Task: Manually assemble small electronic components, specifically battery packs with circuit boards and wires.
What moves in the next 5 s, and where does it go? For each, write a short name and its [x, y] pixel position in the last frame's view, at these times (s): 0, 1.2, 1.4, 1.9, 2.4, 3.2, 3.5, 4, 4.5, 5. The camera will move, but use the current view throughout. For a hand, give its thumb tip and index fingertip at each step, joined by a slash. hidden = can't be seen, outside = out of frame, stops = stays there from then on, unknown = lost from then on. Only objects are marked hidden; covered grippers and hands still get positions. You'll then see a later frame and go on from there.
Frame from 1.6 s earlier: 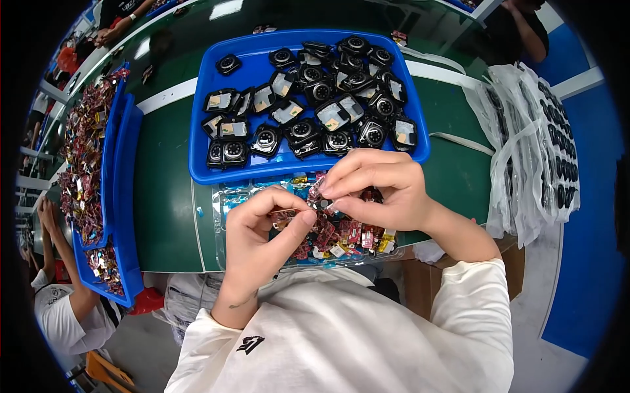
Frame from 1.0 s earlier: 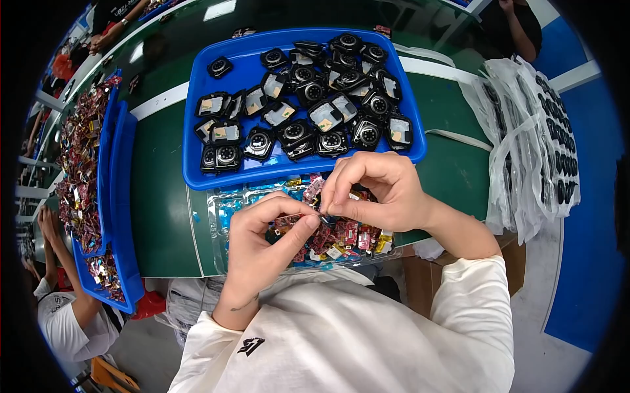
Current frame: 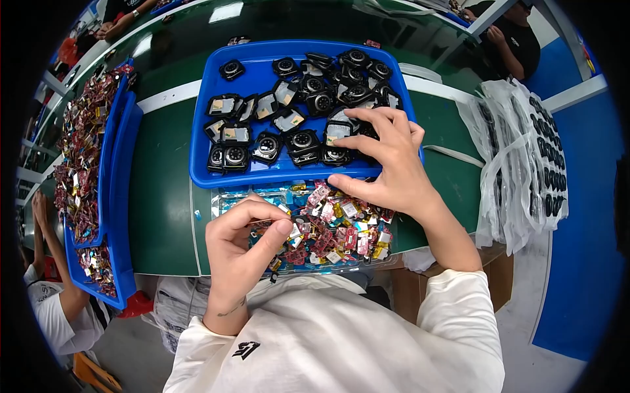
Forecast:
red circuit board with battery and wires: [263, 223] [265, 218] [261, 216] [295, 207] [299, 207] [326, 205] [331, 202] [336, 198] [397, 52] [403, 56]
black smartwatch case: [339, 131] [337, 157] [329, 168] [331, 188] [331, 189] [344, 188] [351, 188] [351, 192] [402, 46] [399, 50]
left hand: [289, 225]/[286, 219] [292, 218]/[290, 213] [291, 213]/[287, 210] [312, 201]/[312, 195] [314, 199]/[314, 193] [316, 215]/[314, 205] [312, 215]/[313, 207] [326, 203]/[312, 201] [272, 213]/[260, 226] [231, 219]/[225, 210]
right hand: [339, 180]/[345, 148] [351, 185]/[349, 168] [349, 186]/[343, 174] [335, 197]/[328, 173] [333, 196]/[326, 178] [343, 186]/[336, 169] [343, 189]/[343, 179] [344, 202]/[347, 184] [406, 57]/[405, 50] [425, 50]/[428, 49]

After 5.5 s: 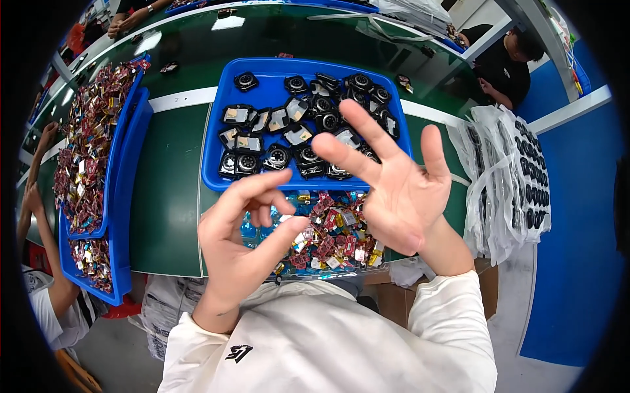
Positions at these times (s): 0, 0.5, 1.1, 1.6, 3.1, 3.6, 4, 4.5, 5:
red circuit board with battery and wires: hidden hidden [270, 265] [296, 240] [286, 232] [279, 225] [258, 222] [262, 223] [276, 213]
black smartwatch case: [308, 156] [308, 156] [308, 156] [308, 156] [308, 156] [308, 156] [306, 158] [314, 175] [307, 197]
left hand: [296, 216]/[279, 173] [280, 208]/[275, 173] [253, 260]/[254, 247] [281, 237]/[281, 228] [297, 240]/[296, 234] [282, 235]/[279, 233] [263, 225]/[261, 226] [274, 227]/[273, 226] [293, 214]/[291, 209]
right hand: [434, 114]/[341, 104] [396, 127]/[290, 142] [309, 245]/[299, 229] [304, 243]/[306, 230] [314, 232]/[313, 230] [311, 226]/[314, 217] [314, 197]/[318, 153] [321, 186]/[316, 164] [314, 211]/[301, 178]

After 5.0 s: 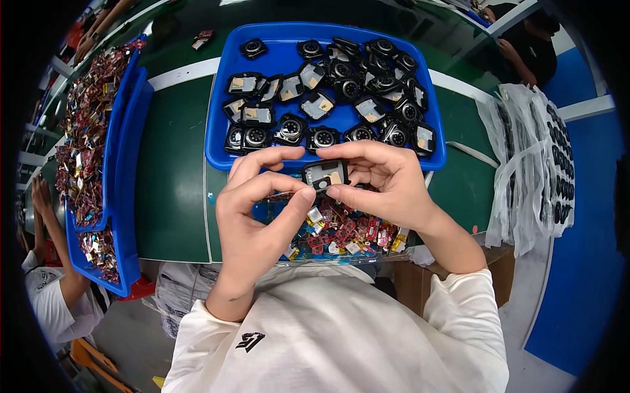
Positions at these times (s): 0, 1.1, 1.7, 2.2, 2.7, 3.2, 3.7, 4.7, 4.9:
red circuit board with battery and wires: [287, 196] [308, 190] [338, 192] [370, 109] [425, 52] [399, 30] stops
black smartwatch case: [325, 175] [330, 180] [353, 181] [372, 97] [428, 48] [421, 43] [421, 43] hidden hidden
red circuit board with battery and wires: hidden hidden hidden hidden hidden hidden [332, 204] [321, 197] [332, 206]
left hand: [309, 194]/[307, 188] [311, 191]/[308, 182] [325, 204]/[321, 196] [304, 201]/[286, 205] [275, 219]/[267, 233] [301, 214]/[302, 199] [316, 213]/[320, 197] [313, 209]/[300, 204] [332, 220]/[326, 191]
right hand: [333, 191]/[318, 152] [340, 177]/[332, 160] [343, 188]/[346, 173] [386, 103]/[387, 92] [431, 45]/[434, 50] [377, 161]/[363, 149] [353, 199]/[350, 197] [350, 195]/[339, 180] [347, 200]/[341, 190]

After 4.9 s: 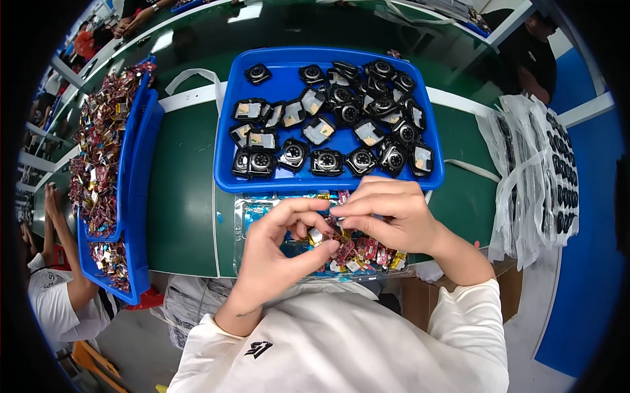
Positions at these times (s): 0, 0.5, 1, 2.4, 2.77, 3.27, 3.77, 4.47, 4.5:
red circuit board with battery and wires: [332, 227] [326, 242] [309, 237] [238, 276] [332, 287] [321, 276] [287, 243] [258, 221] [257, 219]
black smartwatch case: [326, 162] [326, 162] [326, 162] [326, 162] [326, 162] [326, 162] [326, 162] [309, 172] [305, 175]
white foam wrapping strip: hidden hidden hidden [582, 122] [508, 275] [482, 257] hidden hidden hidden
left hand: [332, 241]/[327, 213] [343, 246]/[338, 237] [334, 240]/[331, 233] [246, 271]/[246, 269] [337, 288]/[330, 281] [329, 277]/[321, 272] [306, 246]/[302, 245] [286, 219]/[282, 215] [286, 217]/[282, 213]
right hand: [346, 222]/[340, 212] [359, 242]/[360, 237] [353, 233]/[350, 231] [558, 167]/[573, 156] [488, 281]/[495, 279] [470, 245]/[472, 244] [425, 224]/[424, 215] [307, 194]/[300, 173] [306, 192]/[298, 171]

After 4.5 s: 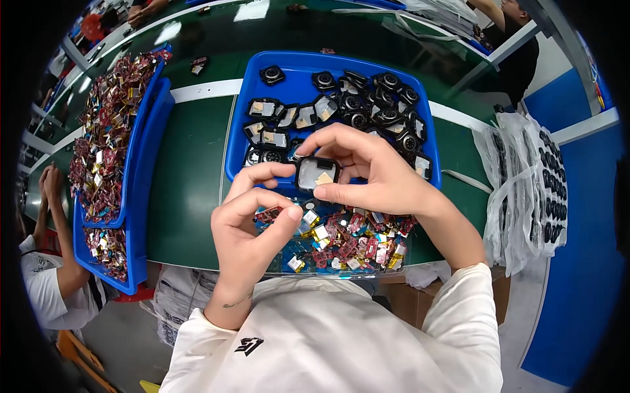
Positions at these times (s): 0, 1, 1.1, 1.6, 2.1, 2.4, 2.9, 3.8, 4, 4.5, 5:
red circuit board with battery and wires: [270, 213] [276, 200] [279, 200] [281, 202] [292, 187] [307, 191] [316, 195] [401, 64] hidden hidden hidden
black smartwatch case: [317, 174] [308, 185] [312, 184] [312, 185] [312, 175] [316, 179] [325, 185] [404, 62] hidden hidden hidden
red circuit board with battery and wires: hidden hidden hidden hidden hidden hidden hidden hidden hidden [322, 243] [326, 225]
left hand: [298, 212]/[295, 209] [293, 189]/[292, 187] [295, 189]/[293, 188] [298, 191]/[294, 189] [291, 196]/[282, 190] [299, 204]/[293, 200] [307, 202]/[301, 200] [287, 236]/[285, 231] [294, 243]/[299, 227] [307, 262]/[301, 245] [327, 242]/[314, 223]
right hand: [318, 190]/[312, 170] [309, 193]/[303, 181] [310, 189]/[302, 177] [310, 188]/[303, 178] [316, 169]/[304, 157] [316, 174]/[307, 159] [324, 194]/[326, 176] [401, 57]/[405, 56] [380, 62]/[379, 69] [334, 249]/[336, 244] [334, 224]/[329, 216]

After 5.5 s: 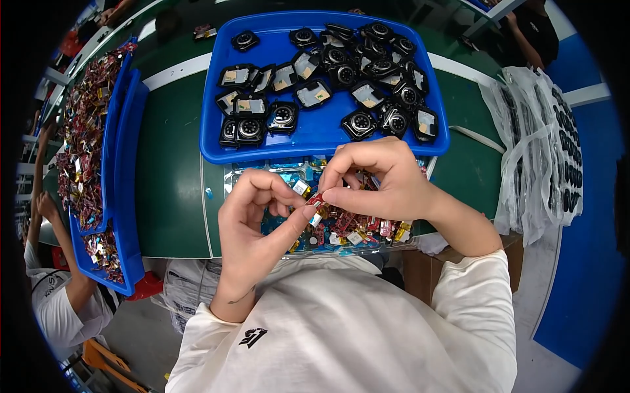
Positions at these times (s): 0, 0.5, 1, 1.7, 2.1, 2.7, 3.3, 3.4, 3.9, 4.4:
red circuit board with battery and wires: [315, 200] [316, 207] [312, 208] [288, 206] [292, 213] [274, 205] [279, 194] [278, 197] [287, 195] [287, 195]
black smartwatch case: [359, 124] [359, 124] [359, 124] [359, 124] [359, 124] [360, 127] [347, 152] [345, 169] [316, 172] [312, 174]
left hand: [310, 206]/[289, 194] [312, 215]/[312, 198] [317, 216]/[311, 207] [315, 205]/[313, 203] [317, 212]/[315, 207] [297, 208]/[294, 205] [305, 193]/[301, 193] [306, 191]/[303, 191] [305, 183]/[303, 181] [309, 181]/[306, 179]
right hand: [329, 197]/[329, 189] [330, 174]/[327, 174] [331, 194]/[325, 184] [335, 212]/[336, 204] [331, 202]/[333, 209] [382, 123]/[367, 106] [334, 169]/[330, 122] [331, 170]/[321, 145] [327, 185]/[308, 157] [327, 177]/[312, 160]

